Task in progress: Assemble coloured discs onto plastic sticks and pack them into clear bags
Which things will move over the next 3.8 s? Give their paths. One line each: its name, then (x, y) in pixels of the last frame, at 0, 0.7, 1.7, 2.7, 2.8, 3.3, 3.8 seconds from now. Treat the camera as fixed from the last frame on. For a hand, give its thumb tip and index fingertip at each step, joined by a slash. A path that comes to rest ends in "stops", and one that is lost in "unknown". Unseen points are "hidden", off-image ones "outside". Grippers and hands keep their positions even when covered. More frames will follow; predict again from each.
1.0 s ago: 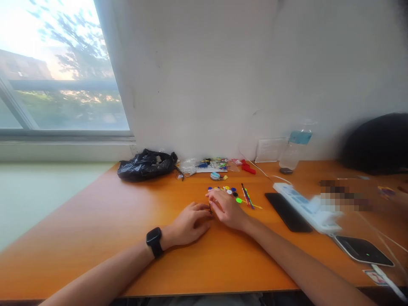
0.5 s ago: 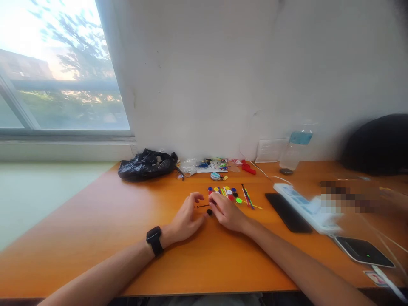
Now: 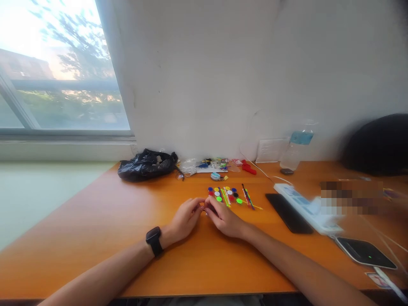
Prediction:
left hand: (203, 207)/(206, 204) (203, 208)/(206, 206) (203, 213)/(209, 212) (205, 215)/(209, 216) stops
right hand: (206, 208)/(207, 212) (209, 215)/(206, 216) (207, 219)/(204, 217) (208, 216)/(206, 215) stops

